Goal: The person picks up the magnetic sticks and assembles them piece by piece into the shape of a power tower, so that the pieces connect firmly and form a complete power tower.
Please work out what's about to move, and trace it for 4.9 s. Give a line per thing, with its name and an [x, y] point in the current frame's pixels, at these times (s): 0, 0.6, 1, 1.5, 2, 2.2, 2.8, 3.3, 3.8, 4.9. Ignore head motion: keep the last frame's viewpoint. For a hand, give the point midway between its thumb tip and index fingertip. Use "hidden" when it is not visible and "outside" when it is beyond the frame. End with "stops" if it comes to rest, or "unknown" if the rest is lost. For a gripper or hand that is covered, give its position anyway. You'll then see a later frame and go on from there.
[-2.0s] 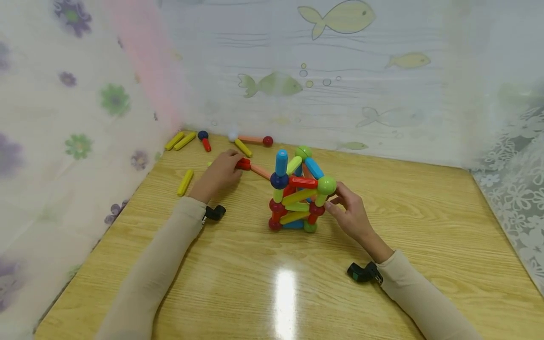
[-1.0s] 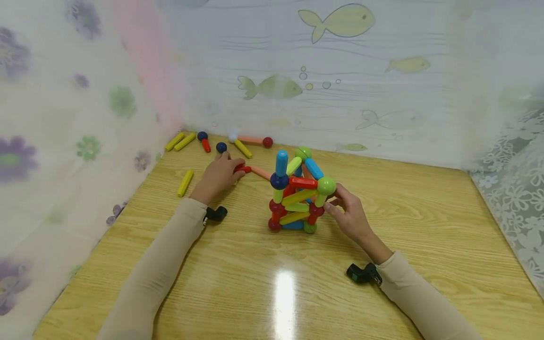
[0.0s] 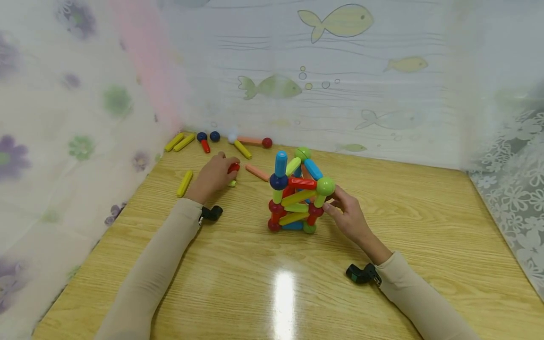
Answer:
short red magnetic stick: [234, 166] [228, 162] [240, 145] [272, 138] [302, 135] [305, 135] stops
dark blue ball: [215, 137] [215, 137] [215, 137] [215, 137] [215, 137] [215, 137] [215, 137] [215, 137] [215, 137] [220, 152]
dark blue ball: [201, 137] [201, 137] [201, 137] [201, 137] [201, 137] [201, 137] [201, 137] [201, 137] hidden [190, 143]
left hand: [236, 168] [231, 165] [240, 148] [269, 135] [299, 130] [302, 131] [304, 135] [285, 132] [218, 134] [210, 152]

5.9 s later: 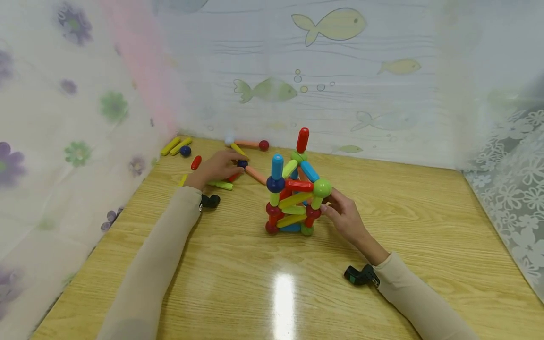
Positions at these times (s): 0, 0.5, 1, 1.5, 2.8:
dark blue ball: [242, 164] [238, 166] [234, 165] [228, 160] hidden

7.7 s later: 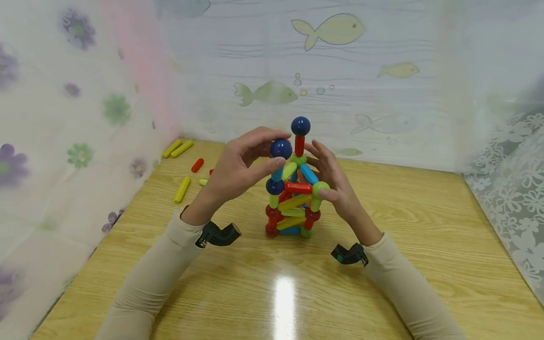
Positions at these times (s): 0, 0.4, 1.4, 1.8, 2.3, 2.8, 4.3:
short red magnetic stick: hidden [213, 172] [213, 172] [213, 172] [213, 172] [213, 172] [295, 163]
left hand: [283, 150] [283, 152] [278, 158] [280, 158] [255, 148] [217, 159] [288, 170]
right hand: [311, 161] [308, 140] [294, 144] [295, 144] [311, 142] [326, 151] [331, 148]

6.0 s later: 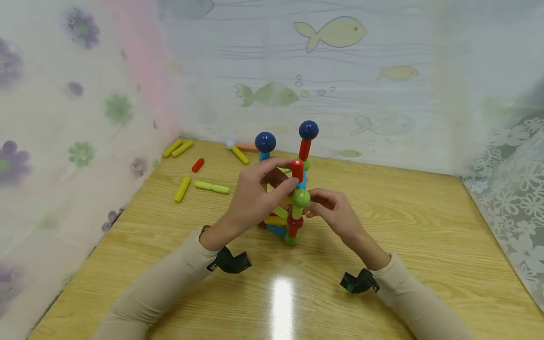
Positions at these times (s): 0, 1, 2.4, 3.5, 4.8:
short red magnetic stick: [298, 172] [290, 182] stops
short lime green magnetic stick: [221, 189] [221, 189] [223, 190] [222, 166] [279, 119]
left hand: [296, 173] [286, 186] [223, 183] [223, 167] [277, 121]
right hand: [301, 201] [291, 202] [300, 177] [314, 177] [312, 162]

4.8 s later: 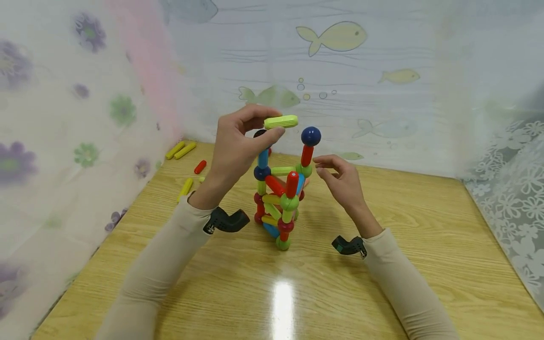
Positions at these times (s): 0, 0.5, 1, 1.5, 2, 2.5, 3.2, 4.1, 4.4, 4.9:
short lime green magnetic stick: [281, 122] [289, 132] [288, 138] stops
left hand: [279, 124] [286, 134] [287, 139] [279, 142] [270, 168] [269, 164] [268, 163] [208, 157] [212, 161] [234, 149]
right hand: [314, 164] [312, 165] [312, 166] [311, 152] [307, 154] [307, 153] [306, 153] [314, 164] [309, 169] [314, 176]

